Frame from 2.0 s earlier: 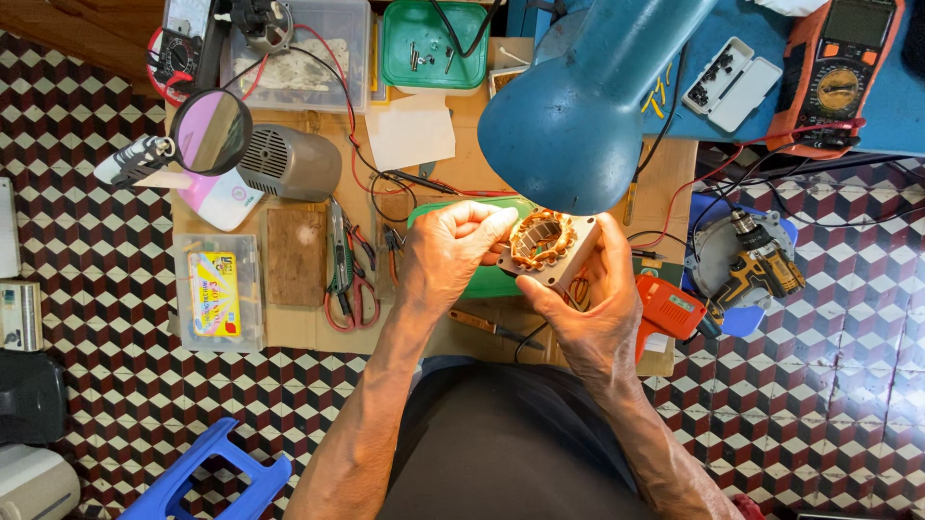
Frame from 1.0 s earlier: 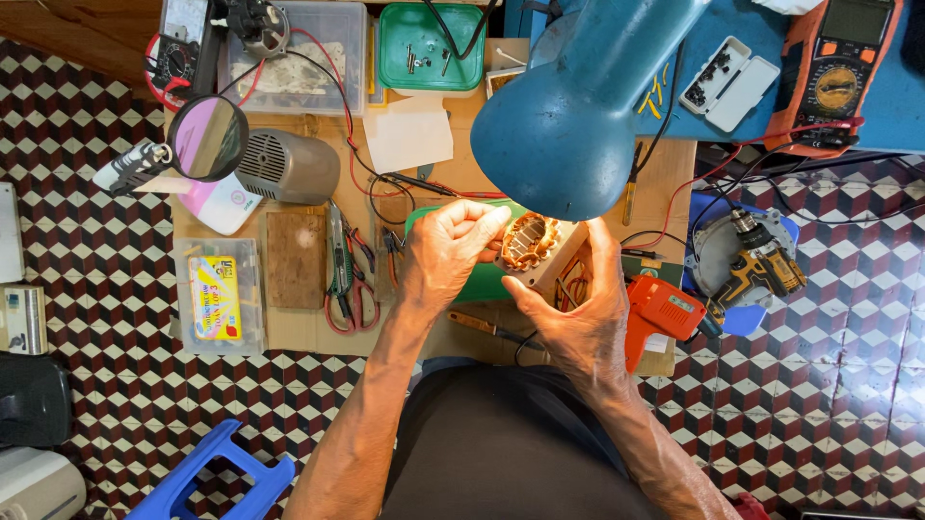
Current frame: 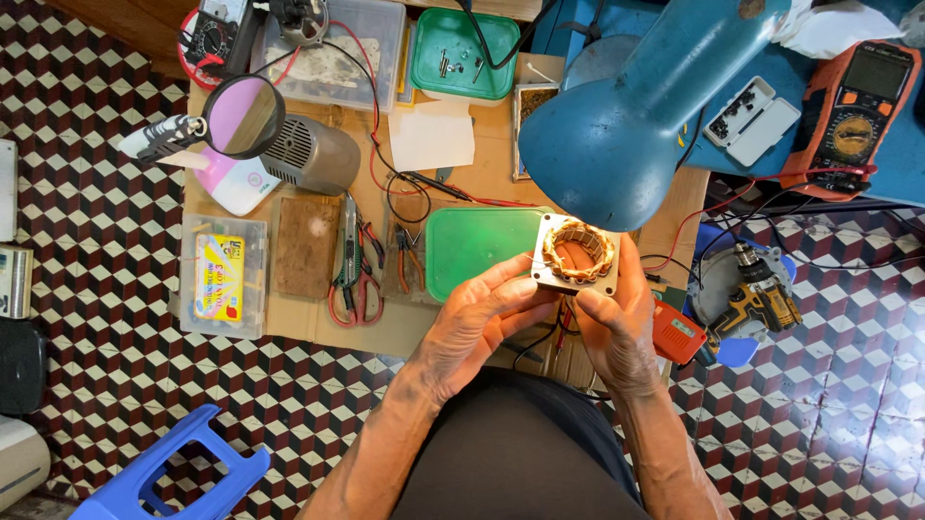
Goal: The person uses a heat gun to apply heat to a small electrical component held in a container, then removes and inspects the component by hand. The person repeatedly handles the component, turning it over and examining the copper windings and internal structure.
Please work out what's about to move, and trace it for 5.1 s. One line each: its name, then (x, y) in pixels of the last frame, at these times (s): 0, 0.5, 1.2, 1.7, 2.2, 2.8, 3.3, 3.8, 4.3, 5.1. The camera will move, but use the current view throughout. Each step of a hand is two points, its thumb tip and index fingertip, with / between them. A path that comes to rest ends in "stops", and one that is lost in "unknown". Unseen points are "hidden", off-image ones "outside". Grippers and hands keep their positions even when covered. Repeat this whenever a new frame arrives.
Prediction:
square motor stator with copper windings: (577, 256) (569, 258) (535, 254) (522, 257) (514, 256) (507, 253) (531, 253) (557, 250) (561, 245) (512, 258)
left hand: (524, 284)/(546, 253) (537, 284)/(551, 250) (527, 295)/(515, 241) (523, 298)/(506, 244) (518, 299)/(501, 244) (502, 286)/(493, 236) (480, 258)/(508, 254) (494, 251)/(520, 249) (497, 247)/(520, 245) (469, 268)/(493, 252)
right hand: (586, 298)/(594, 217) (582, 302)/(584, 217) (575, 278)/(564, 261) (560, 268)/(548, 250) (558, 269)/(546, 260) (574, 273)/(554, 265) (574, 294)/(605, 231) (545, 295)/(618, 226) (547, 285)/(619, 217) (520, 301)/(575, 227)

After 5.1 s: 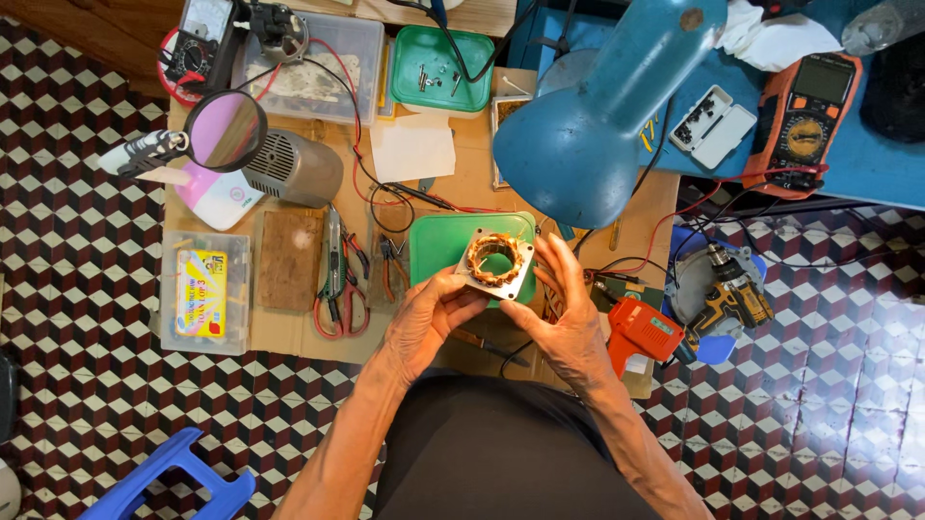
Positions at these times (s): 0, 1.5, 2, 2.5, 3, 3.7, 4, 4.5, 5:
square motor stator with copper windings: (496, 263) (483, 270) (483, 270) (483, 270) (483, 270) (480, 241) (483, 234) (486, 233) (488, 241)
left hand: (455, 275)/(476, 261) (419, 295)/(418, 257) (418, 376)/(427, 346) (418, 369)/(426, 333) (427, 241)/(428, 208) (445, 228)/(447, 191) (450, 216)/(457, 191) (452, 218)/(462, 204) (451, 227)/(467, 213)
right hand: (504, 305)/(553, 233) (501, 351)/(564, 295) (510, 434)/(577, 385) (534, 423)/(582, 363) (520, 362)/(527, 339) (503, 316)/(494, 304) (504, 313)/(494, 303) (505, 312)/(497, 303) (510, 326)/(503, 317)

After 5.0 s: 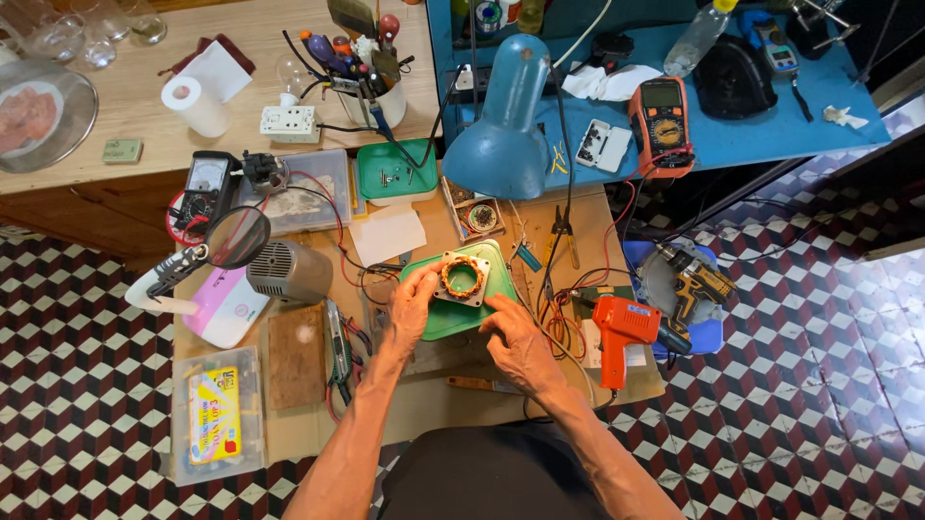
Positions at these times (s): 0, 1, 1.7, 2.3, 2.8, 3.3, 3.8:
square motor stator with copper windings: (462, 279) (477, 278) (456, 271) (454, 260) (462, 249) stops
left hand: (432, 276)/(443, 266) (486, 383)/(426, 357) (482, 298)/(409, 256) (472, 284)/(395, 238) (478, 273)/(402, 227) (483, 277)/(435, 245) (481, 281)/(445, 250)
right hand: (496, 336)/(489, 331) (539, 381)/(534, 353) (491, 294)/(482, 277) (495, 288)/(489, 273) (503, 283)/(499, 272) (507, 287)/(501, 275) (506, 287)/(502, 282)

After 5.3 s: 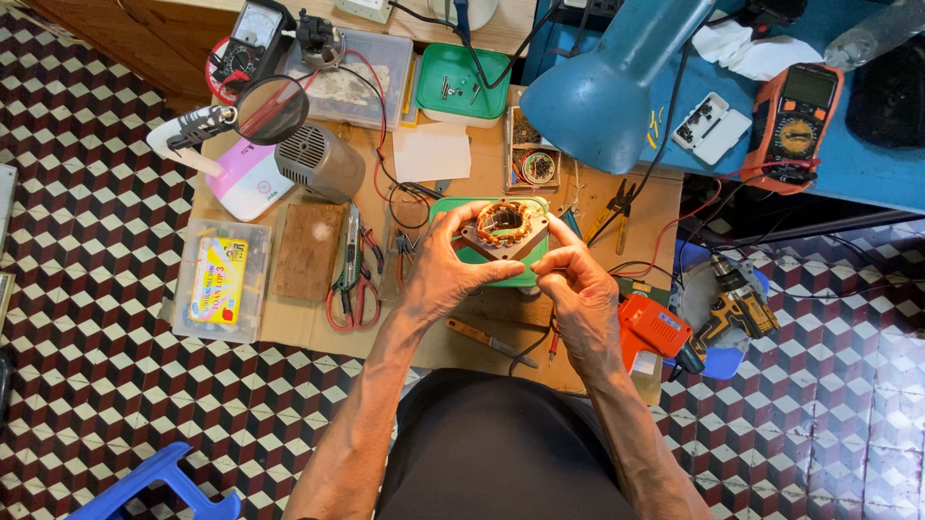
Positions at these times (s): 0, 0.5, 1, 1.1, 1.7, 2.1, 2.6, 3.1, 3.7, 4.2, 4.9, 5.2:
square motor stator with copper windings: (506, 228) (503, 228) (503, 229) (503, 230) (503, 232) (511, 230) (530, 220) stops
left hand: (518, 271)/(489, 207) (516, 275)/(485, 204) (513, 270)/(485, 206) (512, 269)/(486, 206) (511, 273)/(489, 211) (519, 263)/(497, 210) (532, 247)/(511, 198) (526, 246)/(512, 199) (526, 250)/(509, 196) (536, 247)/(515, 192) stops
right hand: (544, 277)/(536, 270) (542, 278)/(534, 272) (544, 277)/(535, 274) (541, 278)/(534, 275) (543, 281)/(536, 277) (547, 279)/(538, 274) (557, 272)/(554, 270) stops

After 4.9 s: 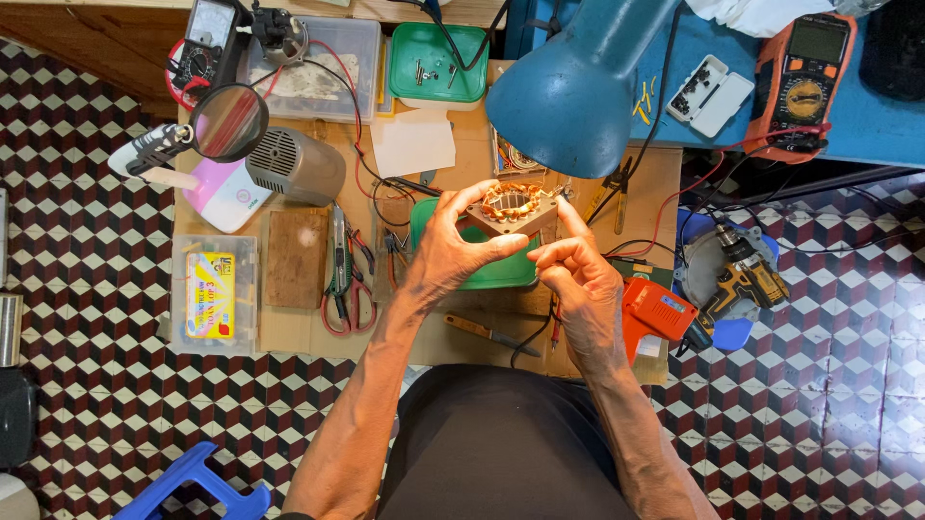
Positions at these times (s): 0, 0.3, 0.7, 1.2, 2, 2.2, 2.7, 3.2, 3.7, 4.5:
square motor stator with copper windings: (512, 209) (511, 211) (512, 212) (509, 213) (488, 231) stops
left hand: (520, 245)/(493, 185) (524, 248)/(491, 185) (523, 246)/(491, 186) (523, 253)/(470, 164) (502, 274)/(449, 198) (499, 272)/(455, 202) (498, 265)/(462, 200) (498, 265)/(461, 199) (502, 272)/(466, 202) (504, 272)/(465, 204)
right hand: (545, 270)/(541, 270) (545, 272)/(540, 271) (544, 272)/(539, 270) (546, 272)/(541, 271) (524, 276)/(518, 279) (526, 276)/(519, 277) (525, 271)/(518, 272) stops

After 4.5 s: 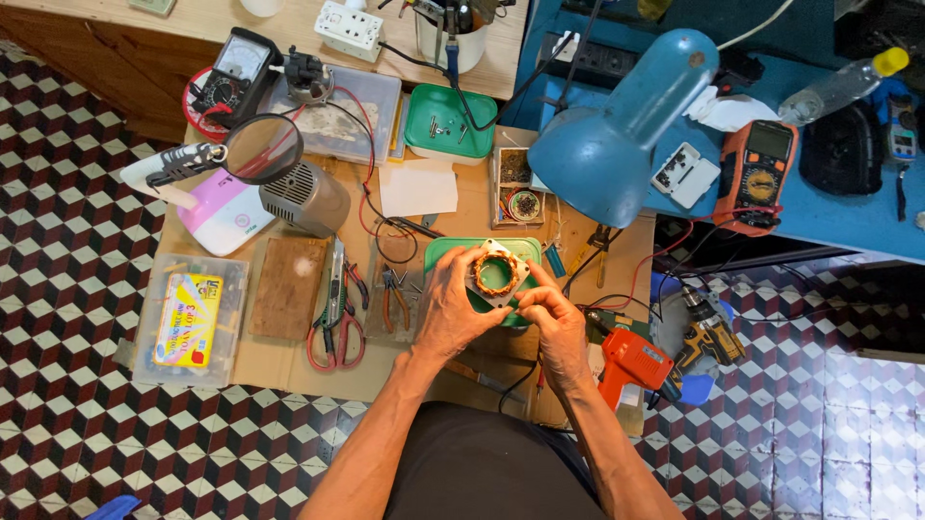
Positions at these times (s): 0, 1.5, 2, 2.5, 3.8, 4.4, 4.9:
square motor stator with copper windings: (496, 274) (518, 270) (513, 277) (507, 280) (507, 277) stops
left hand: (506, 312)/(478, 248) (538, 304)/(508, 250) (532, 307)/(502, 257) (520, 304)/(495, 264) (521, 306)/(495, 268) (522, 308)/(485, 259) (524, 306)/(483, 256)
right hand: (526, 310)/(520, 309) (550, 312)/(547, 312) (542, 314)/(541, 313) (558, 301)/(563, 277) (525, 296)/(530, 285) stops

